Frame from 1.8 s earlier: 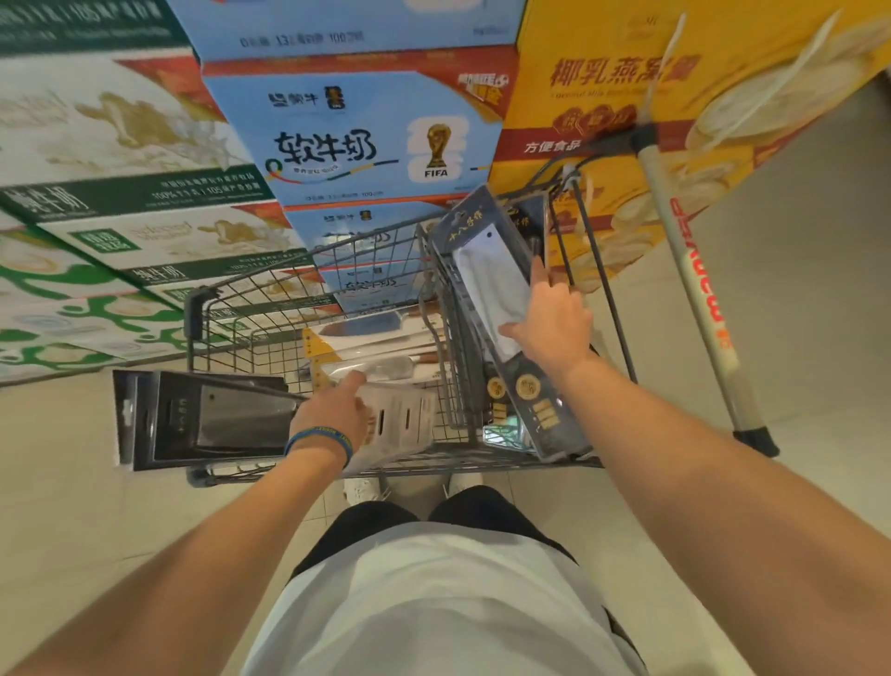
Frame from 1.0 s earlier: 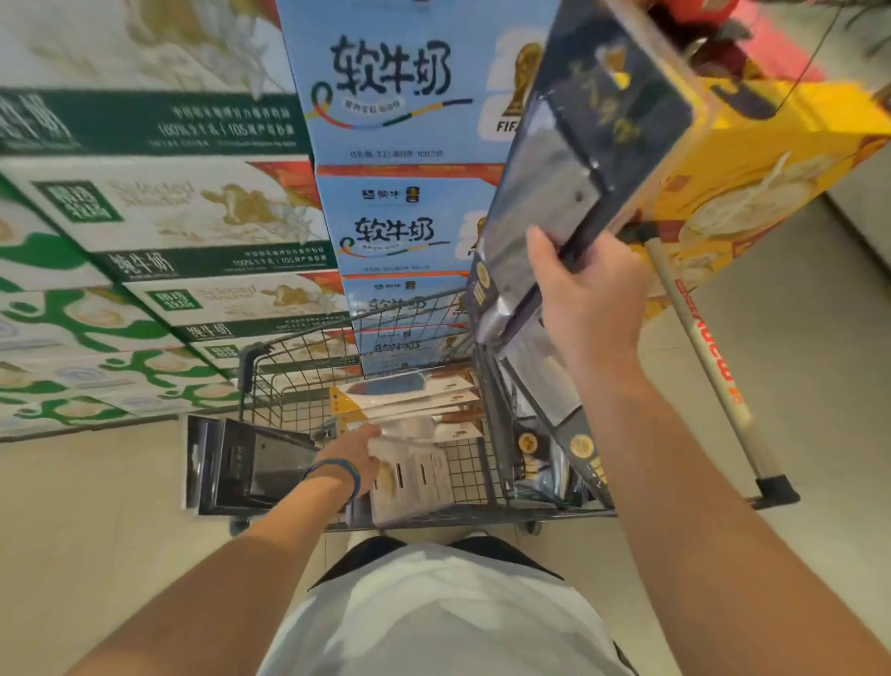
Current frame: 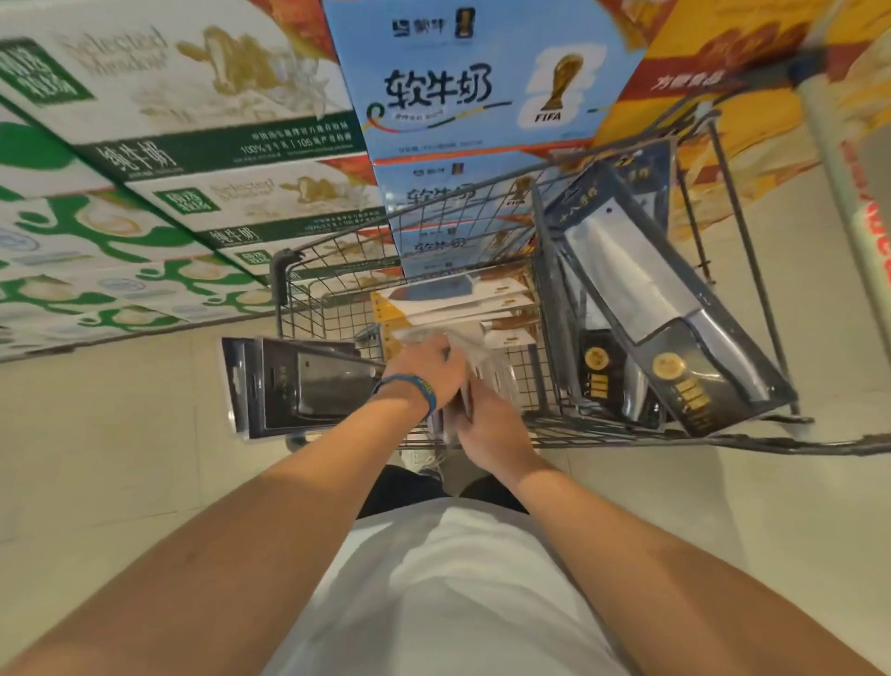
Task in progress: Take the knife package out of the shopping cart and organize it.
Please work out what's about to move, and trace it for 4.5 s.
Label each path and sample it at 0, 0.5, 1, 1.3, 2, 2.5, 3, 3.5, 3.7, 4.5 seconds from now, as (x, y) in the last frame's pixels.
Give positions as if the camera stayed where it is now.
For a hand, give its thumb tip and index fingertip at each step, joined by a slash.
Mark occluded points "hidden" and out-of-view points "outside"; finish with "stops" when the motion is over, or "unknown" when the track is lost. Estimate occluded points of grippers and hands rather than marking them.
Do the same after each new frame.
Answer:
dark cleaver package: (654, 300) (654, 300) (640, 276) (706, 160) (607, 132) (474, 381) (481, 386) (490, 391) stops
dark cleaver package: (626, 314) (626, 314) (626, 314) (626, 314) (626, 314) (626, 314) (626, 314) (626, 314) (625, 280) outside
left hand: (463, 351)/(449, 353) (438, 366)/(439, 347) (444, 372)/(439, 352) (445, 374)/(440, 352) (436, 377)/(431, 355) (413, 369)/(416, 375) (440, 362)/(430, 361) (429, 366)/(421, 356) (435, 372)/(416, 348) (436, 376)/(428, 344)
right hand: (443, 409)/(448, 393) (516, 286)/(507, 294) (612, 272)/(648, 258) (672, 176)/(690, 180) (512, 265)/(505, 264) (457, 418)/(466, 382) (431, 447)/(445, 399) (635, 251)/(643, 244) (628, 286)/(665, 267) (883, 33)/(828, 123)

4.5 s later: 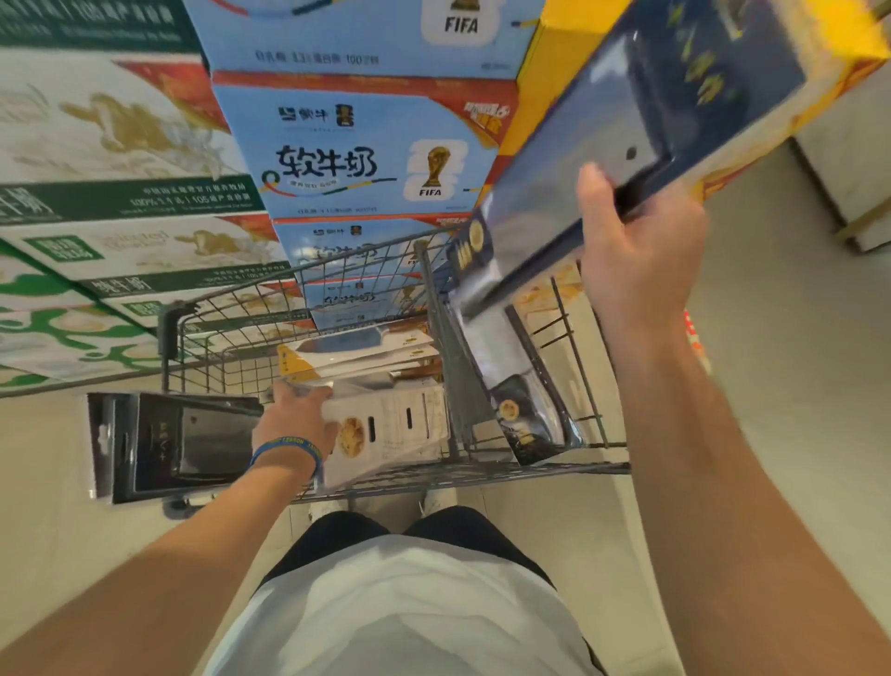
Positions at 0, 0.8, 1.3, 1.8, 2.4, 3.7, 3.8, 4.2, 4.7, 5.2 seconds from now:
dark cleaver package: (383, 432) (338, 444) hidden hidden hidden hidden hidden hidden hidden hidden
dark cleaver package: (626, 146) (313, 371) (380, 418) (392, 411) (405, 419) (380, 428) (368, 442) hidden hidden hidden
dark cleaver package: (508, 369) (508, 369) (508, 369) (508, 369) (497, 351) (404, 149) (372, 278) (347, 378) (410, 421) (399, 431)
left hand: (332, 423)/(326, 392) (311, 422)/(312, 400) (337, 404)/(321, 405) (337, 420)/(312, 395) (367, 430)/(333, 406) (349, 416)/(325, 384) (340, 419)/(320, 391) (338, 426)/(296, 396) (361, 426)/(335, 405) (378, 424)/(335, 405)
right hand: (600, 161)/(588, 215) (354, 399)/(364, 376) (351, 461)/(373, 428) (347, 443)/(343, 429) (498, 338)/(529, 315) (380, 249)/(394, 286) (353, 329)/(371, 360) (345, 425)/(353, 394) (382, 460)/(402, 405) (396, 442)/(424, 377)

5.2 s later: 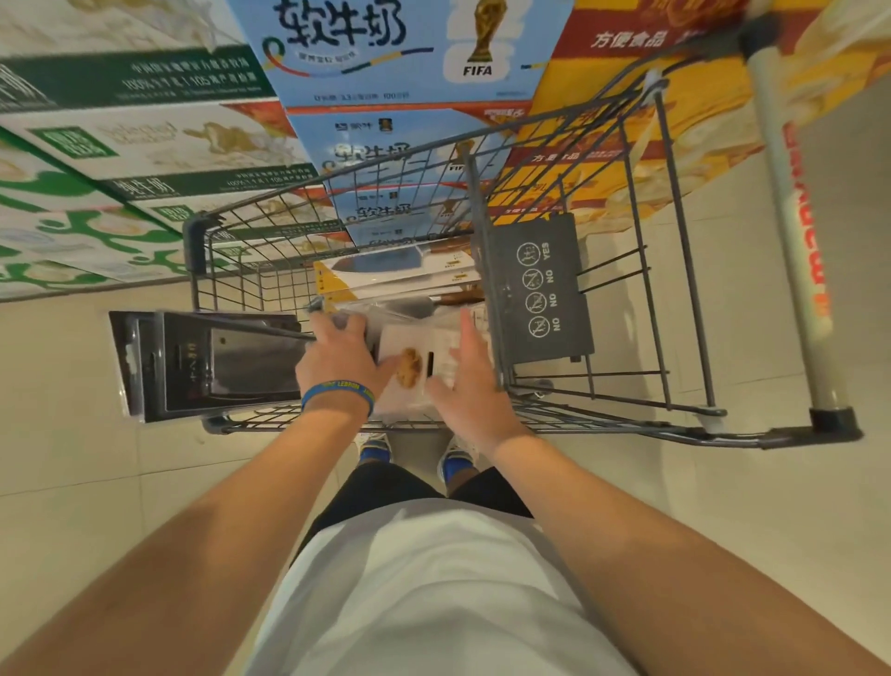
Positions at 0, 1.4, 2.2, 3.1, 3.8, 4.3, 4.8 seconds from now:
dark cleaver package: (425, 365) (619, 365) (655, 379) stops
dark cleaver package: hidden (503, 361) (525, 364) (497, 373) (515, 360) (510, 364) (500, 369)
yellow-edged dark knife package: hidden (548, 355) (568, 353) (562, 375) (585, 354) (590, 366) (595, 385)
folding cart seat with dark flap: (540, 290) (628, 257) (607, 260) (593, 257) (579, 257) (567, 257) (569, 268)
left hand: (400, 358)/(356, 333) (554, 348)/(531, 324) (596, 374)/(533, 327) (534, 365)/(505, 349) (615, 383)/(548, 335) (619, 398)/(544, 335) (567, 365)/(539, 354)
right hand: (418, 380)/(454, 310) (625, 302)/(607, 320) (574, 306)/(588, 306) (529, 329)/(538, 330) (562, 302)/(575, 311) (547, 317)/(553, 317) (551, 328)/(551, 335)

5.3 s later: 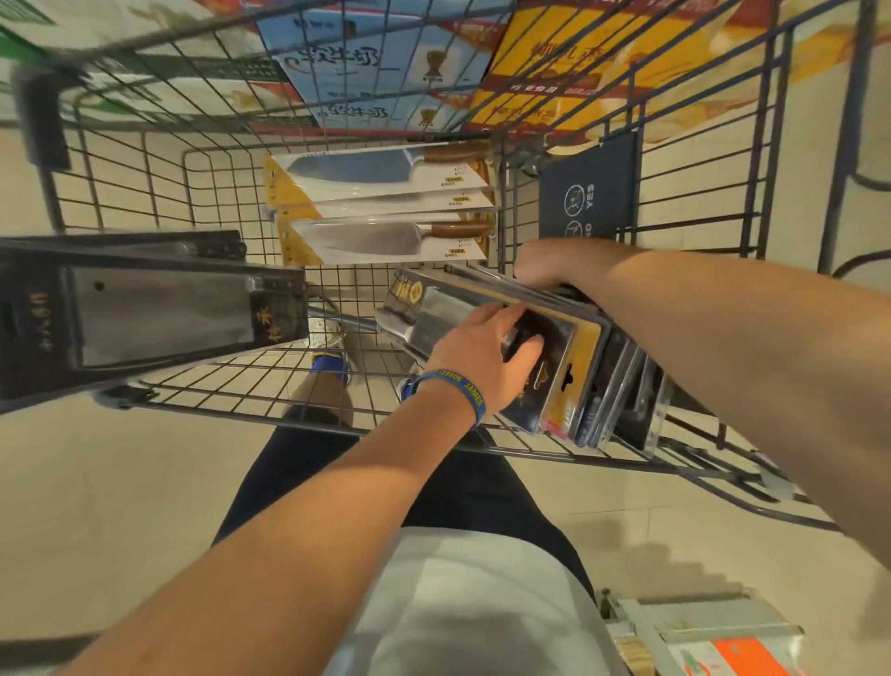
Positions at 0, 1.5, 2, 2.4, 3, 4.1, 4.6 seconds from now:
dark cleaver package: (643, 401) (643, 401) hidden hidden hidden (730, 295) hidden
dark cleaver package: (466, 337) (510, 370) (494, 354) (495, 336) (524, 296) (492, 304) (511, 297)
yellow-edged dark knife package: (575, 374) (562, 355) (554, 366) (558, 365) (597, 291) (576, 315) (579, 310)
folding cart seat with dark flap: (590, 202) (573, 208) (594, 196) (608, 156) stops
left hand: (532, 333)/(522, 298) (589, 292)/(580, 282) (613, 285)/(581, 283) (624, 291)/(596, 279) (651, 290)/(632, 200) (600, 243)/(590, 225) (555, 199)/(551, 188)
right hand: (528, 274)/(533, 282) (659, 227)/(661, 268) (624, 320)/(652, 300) (685, 312)/(759, 261) (713, 248)/(711, 203) (647, 315)/(731, 289) (678, 271)/(684, 233)

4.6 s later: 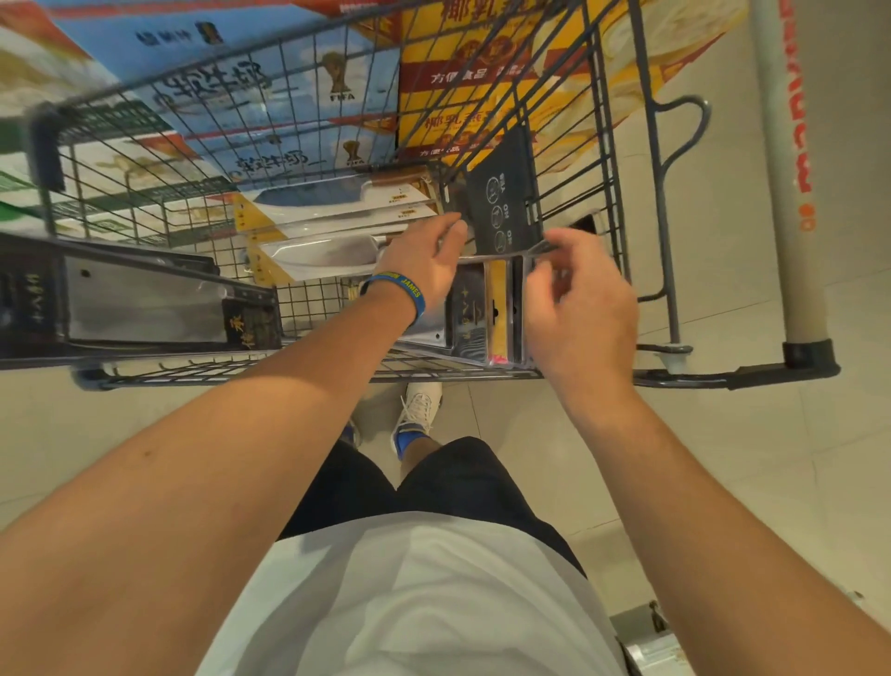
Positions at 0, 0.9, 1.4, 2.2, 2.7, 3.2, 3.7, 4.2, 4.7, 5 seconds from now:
dark cleaver package: (434, 309) (362, 261) stops
yellow-edged dark knife package: (498, 309) hidden hidden hidden hidden hidden hidden (486, 237) stops
yellow and white knife package: hidden (324, 240) (327, 243) (346, 257) (349, 251) (337, 234) (324, 209) (314, 207) (226, 150) (205, 177)
yellow and white knife package: hidden (322, 188) (315, 191) (331, 192) (330, 190) (329, 189) (324, 183) (321, 193) (241, 136) (218, 160)
left hand: (450, 227)/(450, 221) (310, 250)/(318, 250) (306, 238)/(320, 258) (304, 253)/(310, 255) (307, 239)/(318, 266) (325, 234)/(337, 250) (335, 219)/(346, 224) (331, 233)/(337, 241) (255, 127)/(298, 169) (238, 164)/(268, 195)
right hand: (533, 253)/(533, 227) (348, 223)/(353, 216) (357, 230)/(336, 174) (370, 202)/(341, 174) (375, 243)/(407, 238) (353, 223)/(361, 191) (380, 188)/(363, 162) (382, 171)/(362, 161) (310, 179)/(296, 141) (254, 214)/(256, 175)

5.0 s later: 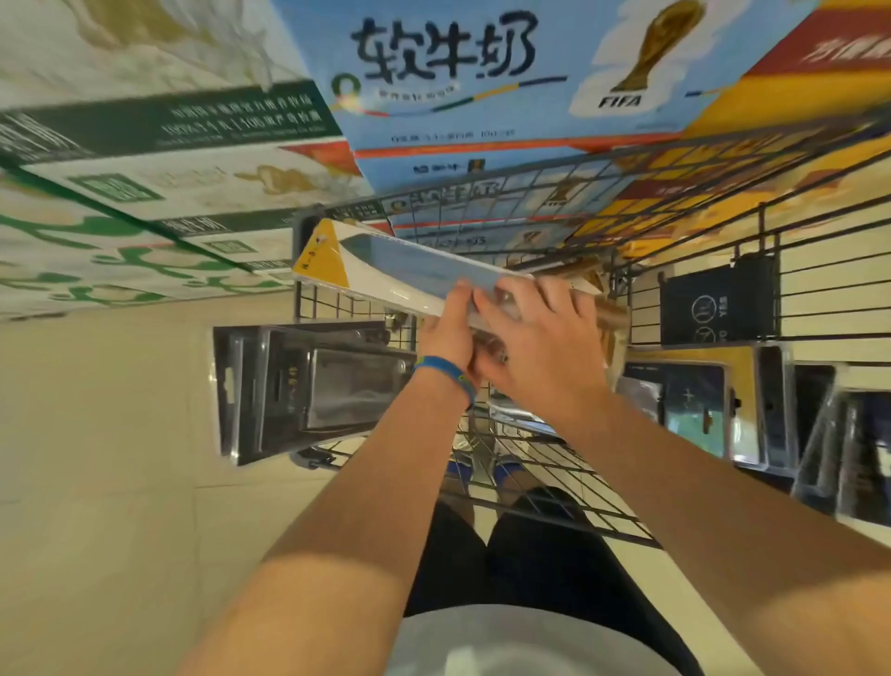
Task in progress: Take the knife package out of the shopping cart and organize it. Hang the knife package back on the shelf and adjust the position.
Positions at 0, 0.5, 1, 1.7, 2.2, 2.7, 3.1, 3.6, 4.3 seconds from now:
yellow and white knife package: (439, 293) (415, 350) (464, 342) hidden hidden hidden hidden hidden hidden
yellow and white knife package: (445, 272) (481, 307) (748, 320) hidden hidden hidden hidden hidden hidden
left hand: (471, 284)/(482, 305) (477, 347)/(470, 335) (478, 363)/(471, 322) unknown
right hand: (485, 339)/(489, 298) (510, 340)/(532, 346) (773, 392)/(785, 344) unknown

